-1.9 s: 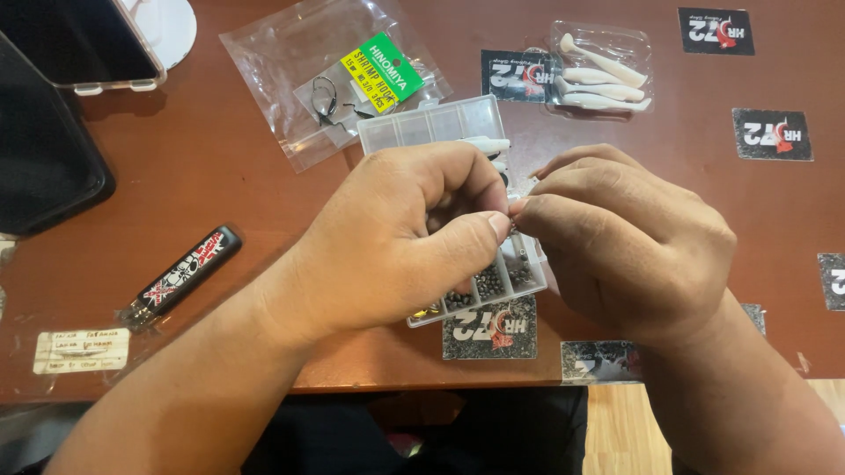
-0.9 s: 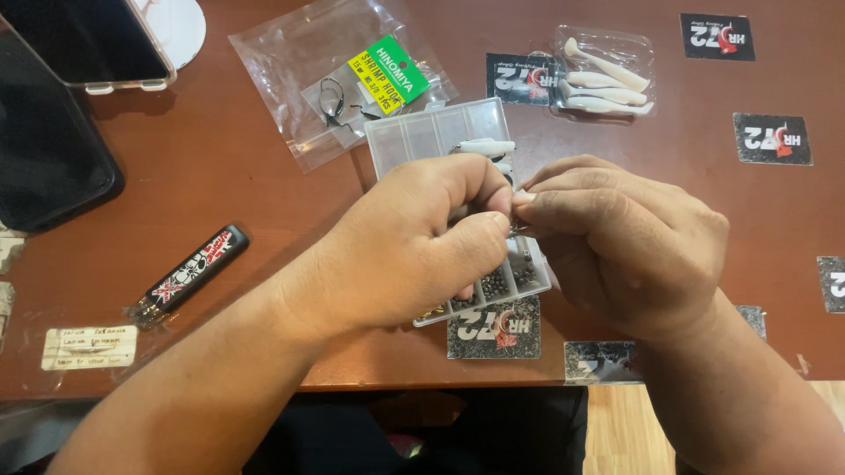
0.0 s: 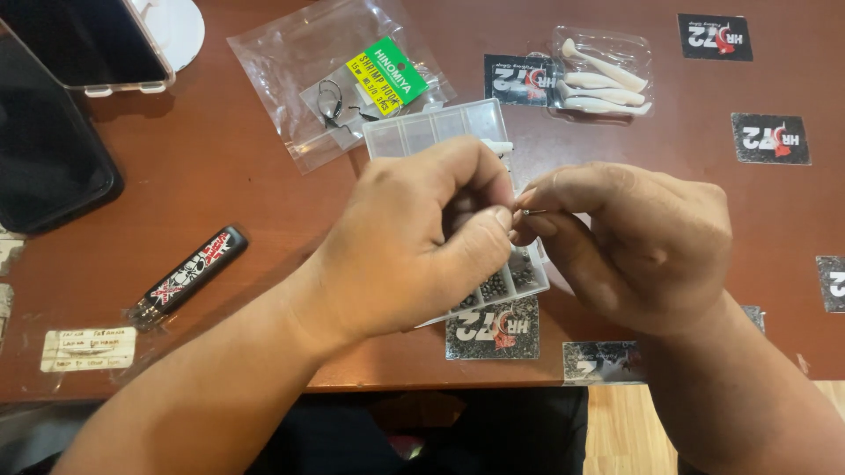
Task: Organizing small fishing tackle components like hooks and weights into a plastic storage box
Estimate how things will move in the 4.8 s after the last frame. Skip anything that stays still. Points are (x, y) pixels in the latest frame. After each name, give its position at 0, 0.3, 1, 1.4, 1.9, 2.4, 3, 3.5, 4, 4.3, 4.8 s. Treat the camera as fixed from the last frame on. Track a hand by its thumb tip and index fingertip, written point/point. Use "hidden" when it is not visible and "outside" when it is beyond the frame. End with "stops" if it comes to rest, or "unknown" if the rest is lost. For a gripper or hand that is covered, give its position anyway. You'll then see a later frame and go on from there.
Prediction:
small metal swivel with spinner blade: (529, 212) (545, 203) (508, 170) (510, 166) (514, 166) hidden hidden (534, 215) (537, 239) (550, 242) (549, 240)
left hand: (498, 224)/(499, 219) (507, 210)/(507, 210) (499, 189)/(499, 182) (493, 181)/(503, 168) (503, 193)/(505, 163) (490, 195)/(503, 177) (503, 201)/(520, 170) (509, 216)/(530, 196) (509, 237)/(530, 225) (523, 255)/(541, 228) (525, 257)/(540, 229)
right hand: (529, 210)/(532, 204) (542, 208)/(546, 188) (548, 193)/(518, 177) (537, 212)/(518, 157) (519, 250)/(517, 159) (527, 269)/(509, 185) (547, 246)/(528, 189) (561, 255)/(537, 214) (548, 240)/(545, 238) (562, 247)/(545, 221) (556, 242)/(532, 221)

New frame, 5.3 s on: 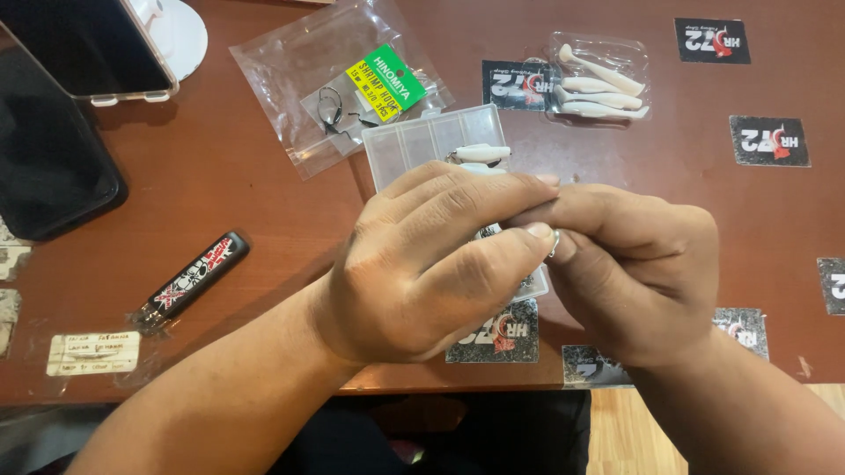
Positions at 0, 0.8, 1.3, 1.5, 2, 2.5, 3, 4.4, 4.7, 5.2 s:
small metal swivel with spinner blade: (554, 243) (554, 230) (558, 241) (560, 242) (559, 240) (536, 239) (529, 238) (523, 204) (522, 220) (510, 208)
left hand: (524, 257)/(545, 235) (522, 246)/(549, 227) (535, 262)/(541, 241) (534, 260)/(545, 238) (535, 267)/(550, 230) (517, 246)/(530, 230) (500, 230)/(515, 230) (508, 210)/(501, 214) (497, 209)/(493, 227) (499, 212)/(496, 207)
right hand: (551, 236)/(520, 228) (552, 246)/(529, 227) (551, 263)/(528, 258) (555, 262)/(534, 259) (557, 254)/(541, 262) (543, 252)/(550, 234) (539, 234)/(542, 228) (537, 202)/(535, 203) (538, 212)/(529, 209) (526, 210)/(521, 199)

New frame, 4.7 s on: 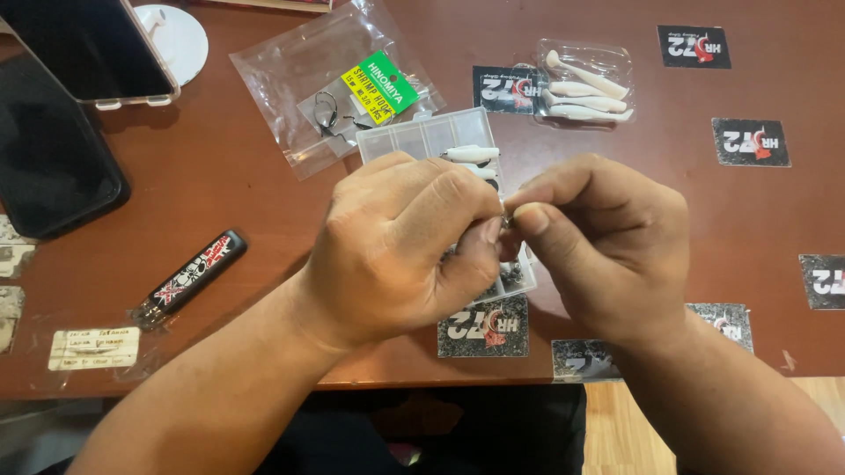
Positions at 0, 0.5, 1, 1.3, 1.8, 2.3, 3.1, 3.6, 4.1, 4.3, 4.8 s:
small metal swivel with spinner blade: (508, 220) (497, 209) (503, 212) (503, 210) (502, 207) (497, 210) (489, 214) (484, 216) (492, 225) (495, 229) (503, 237)
left hand: (484, 209)/(481, 227) (486, 213)/(484, 208) (479, 214)/(483, 229) (471, 215)/(488, 227) (486, 216)/(482, 215) (479, 216)/(473, 224) (456, 212)/(450, 237) (449, 212)/(439, 238) (464, 236)/(452, 242) (472, 247)/(457, 249) (481, 245)/(469, 239)
right hand: (524, 213)/(517, 211) (513, 211)/(509, 202) (516, 216)/(512, 218) (517, 226)/(507, 234) (520, 213)/(515, 219) (516, 216)/(510, 218) (505, 208)/(504, 215) (505, 207)/(497, 213) (503, 224)/(489, 229) (510, 231)/(523, 254) (528, 242)/(528, 252)

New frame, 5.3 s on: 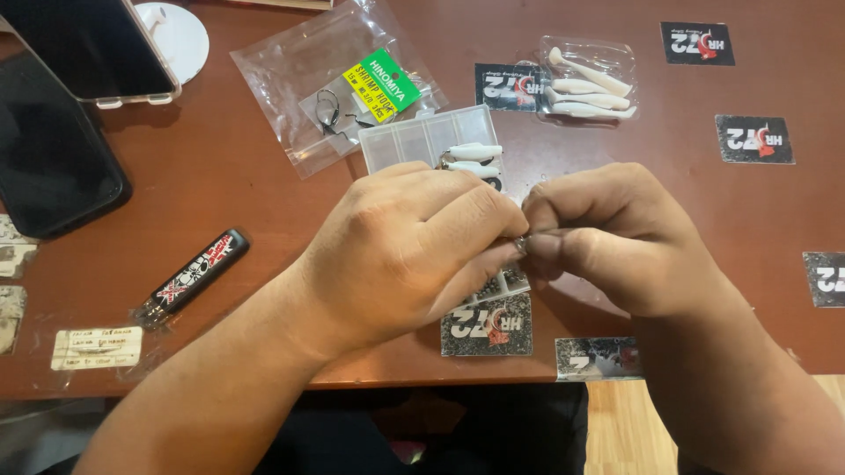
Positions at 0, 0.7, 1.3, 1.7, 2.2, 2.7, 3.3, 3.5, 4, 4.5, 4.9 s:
small metal swivel with spinner blade: (520, 244) (517, 228) (526, 231) (525, 244) (517, 247) (520, 244) (525, 231) (527, 228) (530, 223) (523, 223) (520, 228)
left hand: (517, 232)/(508, 233) (487, 205)/(472, 232) (511, 237)/(511, 241) (491, 244)/(499, 256) (510, 233)/(496, 249) (517, 231)/(500, 261) (514, 238)/(489, 251) (514, 237)/(498, 250) (501, 212)/(502, 225) (508, 223)/(498, 226) (500, 223)/(489, 231)
right hand: (533, 243)/(560, 273) (517, 271)/(530, 217) (545, 216)/(543, 232) (551, 201)/(544, 242) (531, 217)/(533, 241) (530, 217)/(534, 238) (535, 211)/(538, 236) (528, 213)/(536, 235) (552, 218)/(551, 211) (532, 232)/(536, 210) (532, 220)/(537, 227)

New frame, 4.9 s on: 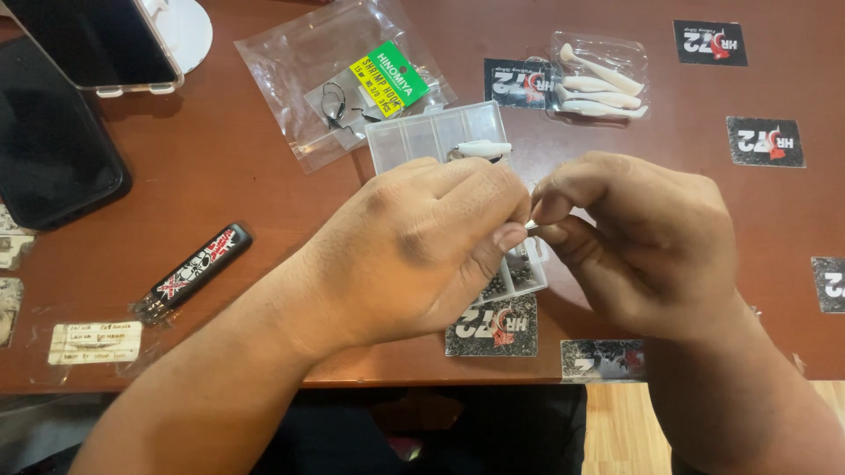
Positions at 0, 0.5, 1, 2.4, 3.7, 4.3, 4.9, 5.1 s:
small metal swivel with spinner blade: (531, 224) hidden hidden (543, 233) (543, 231) (542, 236) (538, 228) (542, 240)
left hand: (511, 219)/(499, 226) (512, 229)/(494, 243) (523, 230)/(507, 238) (537, 221)/(530, 233) (534, 216)/(533, 217) (540, 225)/(528, 235) (537, 217)/(521, 219) (531, 223)/(532, 219)
right hand: (543, 216)/(547, 223) (530, 234)/(522, 232) (548, 227)/(538, 245) (551, 232)/(543, 223) (539, 228)/(548, 221) (542, 230)/(551, 239) (518, 285)/(560, 194) (511, 270)/(554, 200)

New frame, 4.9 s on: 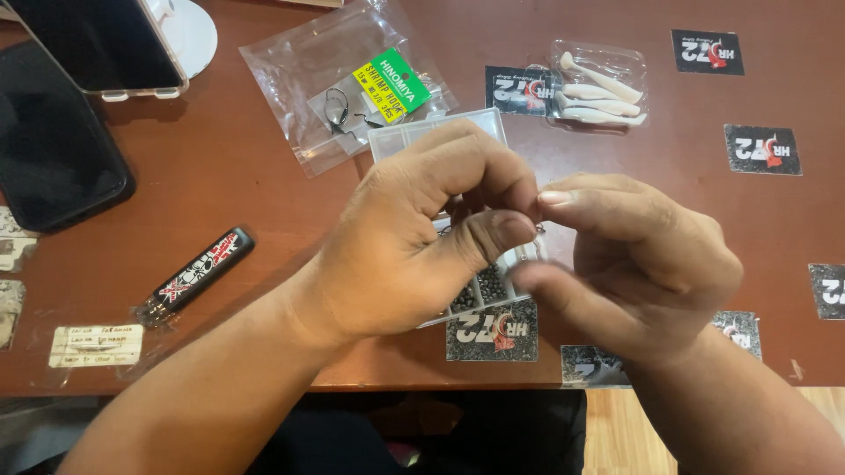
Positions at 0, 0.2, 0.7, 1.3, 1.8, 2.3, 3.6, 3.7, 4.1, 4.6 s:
small metal swivel with spinner blade: (540, 230) (543, 241) (542, 239) (544, 224) hidden hidden (537, 194) (538, 198) (535, 201) hidden
left hand: (539, 218)/(523, 221) (533, 224)/(534, 220) (539, 228)/(530, 232) (536, 220)/(527, 218) (518, 201)/(511, 202) (521, 201)/(513, 203) (504, 188)/(512, 191) (512, 188)/(517, 188) (509, 187)/(518, 189) (499, 190)/(505, 208)
right hand: (520, 287)/(562, 195) (512, 272)/(555, 202) (541, 241)/(553, 226) (560, 201)/(561, 221) (567, 174)/(544, 196) (544, 167)/(526, 172) (555, 188)/(558, 192) (547, 193)/(550, 195) (536, 200)/(545, 199) (529, 210)/(546, 212)

